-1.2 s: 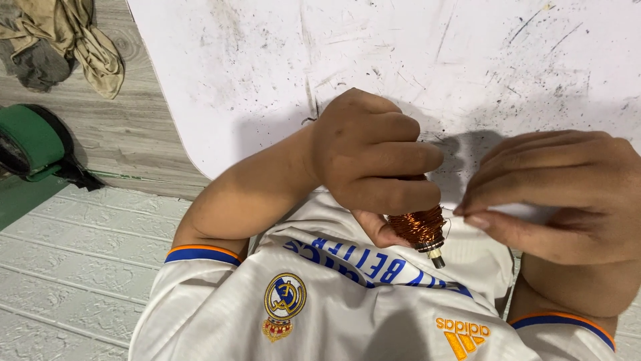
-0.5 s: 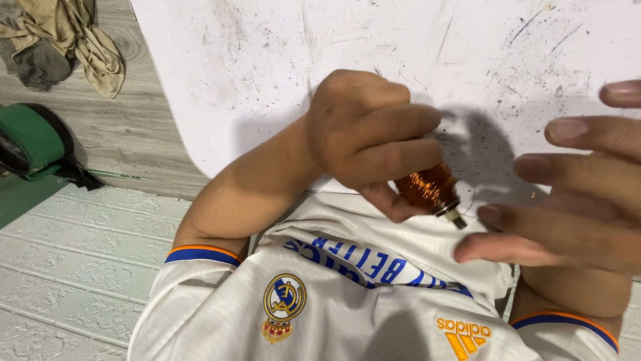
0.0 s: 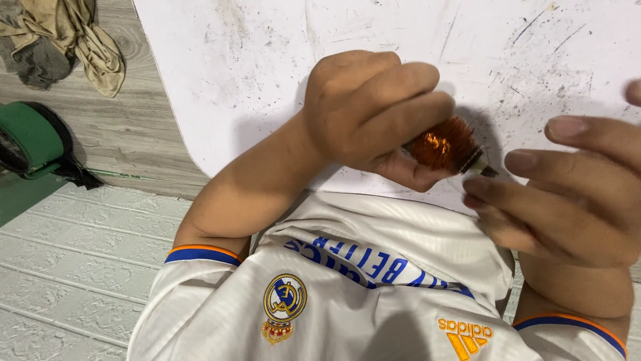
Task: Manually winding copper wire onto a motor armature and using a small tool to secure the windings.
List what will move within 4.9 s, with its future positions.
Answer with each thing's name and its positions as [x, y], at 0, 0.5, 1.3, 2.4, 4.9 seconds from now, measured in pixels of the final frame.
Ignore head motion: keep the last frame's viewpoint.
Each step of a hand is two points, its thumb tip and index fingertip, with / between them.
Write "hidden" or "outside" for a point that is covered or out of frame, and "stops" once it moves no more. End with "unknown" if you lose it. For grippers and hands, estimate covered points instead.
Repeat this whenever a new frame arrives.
copper-wound motor armature: [437, 142] [446, 142] [430, 143] [420, 89] [445, 116]
left hand: [458, 151]/[446, 94] [465, 152]/[480, 90] [443, 169]/[473, 115] [425, 132]/[490, 45] [466, 89]/[463, 130]
right hand: [467, 199]/[485, 184] [569, 219]/[580, 220] [559, 210]/[570, 235] outside/[640, 83] unknown

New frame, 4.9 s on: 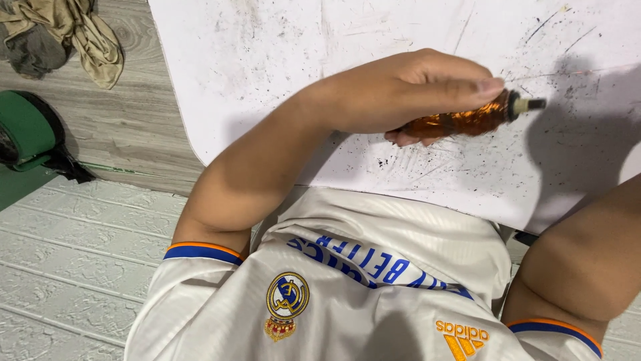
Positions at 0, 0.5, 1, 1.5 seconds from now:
copper-wound motor armature: [461, 119] [451, 93] [463, 113] [463, 115]
left hand: [486, 93]/[476, 134] [473, 47]/[515, 89] [494, 84]/[464, 129] [499, 88]/[465, 132]

